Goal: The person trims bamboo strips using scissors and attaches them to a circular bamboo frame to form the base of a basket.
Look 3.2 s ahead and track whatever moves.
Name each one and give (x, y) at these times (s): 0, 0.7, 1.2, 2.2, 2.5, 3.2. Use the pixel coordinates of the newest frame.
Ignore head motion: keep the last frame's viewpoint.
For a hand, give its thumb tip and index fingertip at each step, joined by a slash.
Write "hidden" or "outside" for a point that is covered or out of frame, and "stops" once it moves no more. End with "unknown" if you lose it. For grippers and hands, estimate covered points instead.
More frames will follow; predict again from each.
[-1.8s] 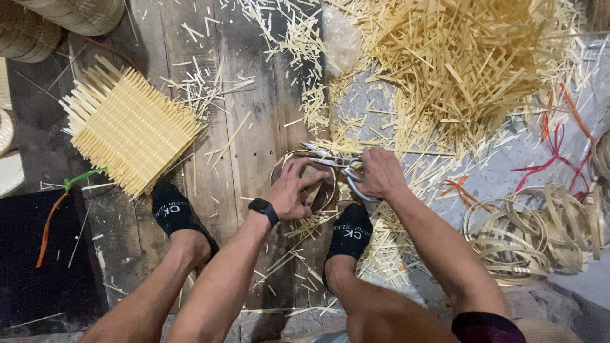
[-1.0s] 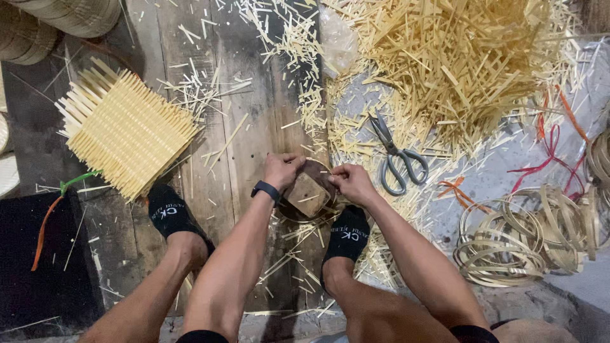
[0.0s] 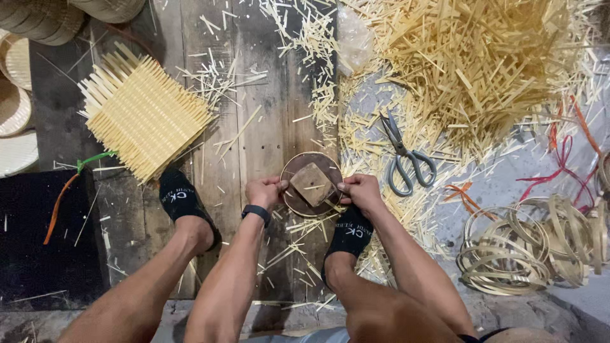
round wooden mold with block handle: (312, 184) (307, 175) (320, 175) (341, 187) (297, 170) (291, 165)
round woven bamboo tray: (312, 184) (305, 178) (308, 165) outside outside hidden
woven bamboo mat with long spokes: (148, 116) (148, 116) (148, 116) (148, 116) (148, 116) (110, 90)
left hand: (285, 182)/(281, 180) (287, 189)/(287, 189) (298, 164)/(298, 154) (287, 149)/(297, 162) (277, 156)/(275, 154) (147, 125)/(142, 113)
right hand: (339, 184)/(341, 184) (333, 189)/(336, 191) (316, 179)/(326, 172) (361, 186)/(356, 173) (334, 169)/(318, 166) (334, 184)/(329, 190)

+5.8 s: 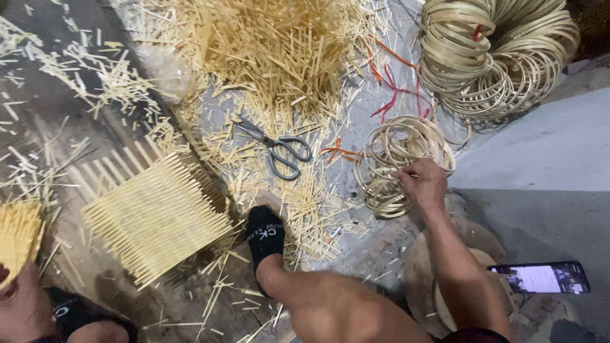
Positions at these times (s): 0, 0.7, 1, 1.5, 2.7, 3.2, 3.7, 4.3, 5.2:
thin bamboo hoop: (410, 157) (227, 227) (250, 246) (225, 228) (186, 218) (200, 214) (280, 138) (371, 50) (371, 50)
bamboo rim hoop: hidden hidden hidden hidden hidden hidden hidden (350, 159) (205, 320)
left hand: (21, 290)/(2, 290) (133, 249)/(162, 236) (118, 239)/(162, 261) (66, 259)/(142, 259) (51, 255)/(71, 270) (126, 249)/(139, 273) (122, 249)/(133, 234) (137, 242)/(142, 232) (119, 267)/(163, 265)
right hand: (395, 174)/(404, 171) (169, 280)/(150, 259) (156, 283)/(129, 281) (158, 253)/(151, 229) (172, 206)/(156, 226) (206, 161)/(204, 182) (315, 112)/(318, 121) (338, 162)/(339, 150) (150, 295)/(150, 285)

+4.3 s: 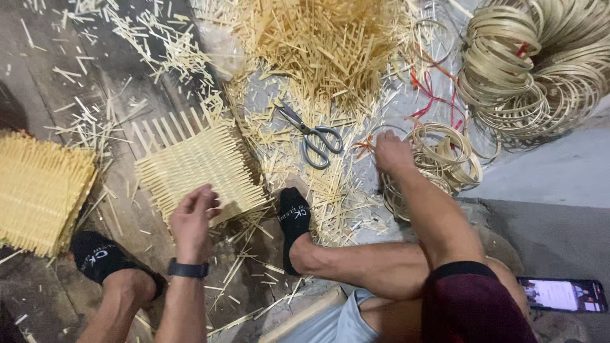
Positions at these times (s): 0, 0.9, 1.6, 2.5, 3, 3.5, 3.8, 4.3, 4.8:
woven bamboo mat with long spokes: (200, 173) (200, 173) (200, 173) (200, 173) (200, 173) (200, 173) (200, 173) (200, 173) (196, 189)
bamboo rim hoop: (393, 150) (266, 259) (215, 211) (207, 205) (201, 196) (202, 196) (206, 198) (206, 199) (200, 196)
left hand: (205, 192)/(207, 185) (203, 199)/(234, 207) (143, 201)/(164, 200) (145, 196)/(157, 200) (169, 210)/(161, 208) (175, 213)/(168, 210) (177, 216)/(167, 213) (175, 216)/(167, 215) (175, 165)/(177, 162)
right hand: (381, 151)/(383, 141) (226, 227)/(226, 218) (244, 158)/(232, 171) (234, 178)/(234, 170) (226, 178)/(228, 171) (226, 174)/(229, 169) (229, 178)/(232, 172) (229, 178)/(232, 173) (211, 222)/(225, 235)

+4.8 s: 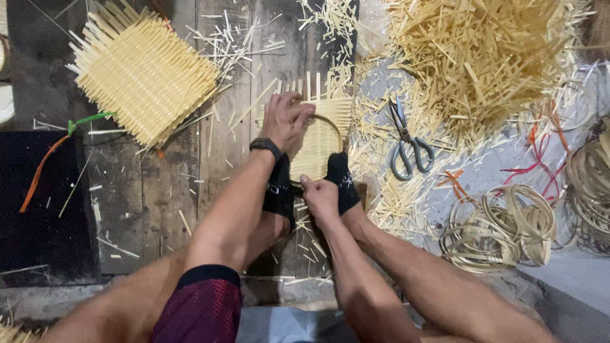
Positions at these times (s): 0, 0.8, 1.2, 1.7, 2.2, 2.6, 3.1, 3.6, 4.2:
large metal scissors: (405, 137) (405, 137) (405, 137) (408, 154) (398, 160) (378, 162) (369, 151) stops
round wooden mold with block handle: hidden hidden hidden (303, 161) (324, 139) (324, 141) (330, 147) (331, 154) (331, 149)
woven bamboo mat with long spokes: (310, 141) (306, 153) (302, 152) (311, 145) (331, 125) (328, 130) (330, 136) (331, 142) (331, 142)
left hand: (312, 111)/(311, 107) (308, 111)/(304, 113) (311, 131)/(304, 114) (285, 200)/(290, 194) (329, 169)/(324, 122) (332, 174)/(329, 120) (331, 169)/(333, 126) (322, 175)/(347, 140) (336, 167)/(315, 124)
right hand: (302, 177)/(305, 194) (320, 115)/(318, 123) (390, 99)/(379, 98) (407, 188)/(413, 181) (396, 184)/(403, 176) (380, 174)/(394, 161) (371, 165)/(391, 155) (372, 164)/(389, 151) (370, 163)/(390, 163)

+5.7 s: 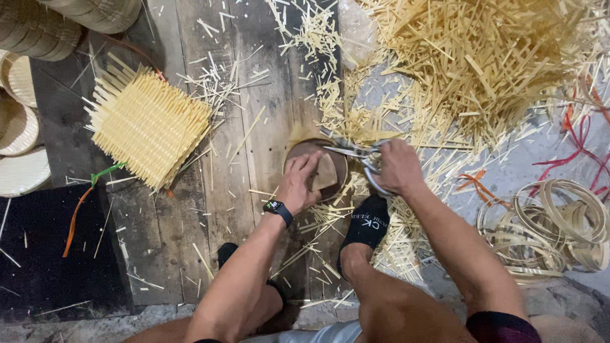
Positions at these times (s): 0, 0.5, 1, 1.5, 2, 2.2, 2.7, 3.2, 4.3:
large metal scissors: (362, 155) (354, 153) (356, 157) (371, 156) (435, 132) stops
round wooden mold with block handle: (317, 170) (314, 166) (316, 169) (315, 170) (334, 177) (343, 177) (352, 172) (352, 160) (374, 173)
woven bamboo mat with long spokes: (317, 166) (315, 164) (316, 167) (315, 168) (333, 173) (341, 174) (350, 169) (349, 162) (354, 149)
bamboo rim hoop: hidden (315, 164) (316, 167) (315, 168) (333, 173) (341, 174) (350, 169) (349, 162) (354, 149)
left hand: (317, 192)/(318, 149) (332, 186)/(311, 146) (321, 195)/(312, 144) (323, 197)/(329, 152) (328, 142)/(322, 140) (336, 140)/(330, 137) (317, 151)/(309, 148) (316, 159)/(318, 161) (335, 149)/(336, 138)
right hand: (366, 167)/(386, 154) (361, 168)/(380, 153) (364, 166)/(381, 154) (374, 167)/(383, 158) (381, 166)/(391, 152) (363, 164)/(368, 164) (375, 171)/(381, 170) (374, 169)/(374, 172) (359, 170)/(371, 152)

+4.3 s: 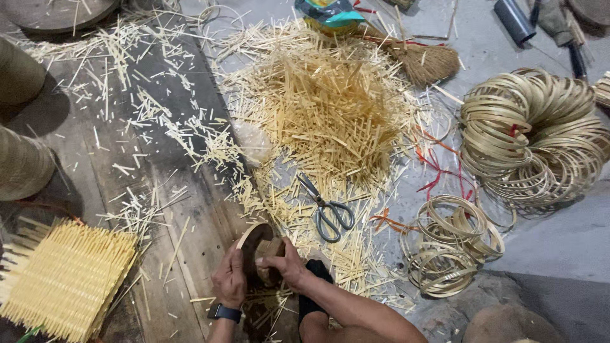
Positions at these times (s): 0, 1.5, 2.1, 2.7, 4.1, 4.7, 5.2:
round wooden mold with block handle: (262, 255) (220, 277) (204, 272) hidden hidden hidden hidden
woven bamboo mat with long spokes: (251, 245) (83, 78) stops
bamboo rim hoop: (251, 245) (83, 78) stops
square woven bamboo mat: (67, 279) (67, 279) (114, 263) (225, 254) (225, 248) (229, 265) (229, 265)
pale bamboo hoop: hidden hidden hidden hidden (428, 232) (424, 232) (396, 224)
left hand: (237, 252)/(237, 242) (117, 296)/(81, 277) (141, 287)/(143, 285) (196, 276)/(191, 272) (232, 273)/(238, 244) (157, 318)/(149, 295) outside
right hand: (260, 260)/(269, 242) (257, 266)/(255, 265) (267, 236)/(265, 241) (256, 244)/(256, 236) (389, 245)/(418, 228) (430, 218)/(432, 215) (405, 192)/(394, 195)

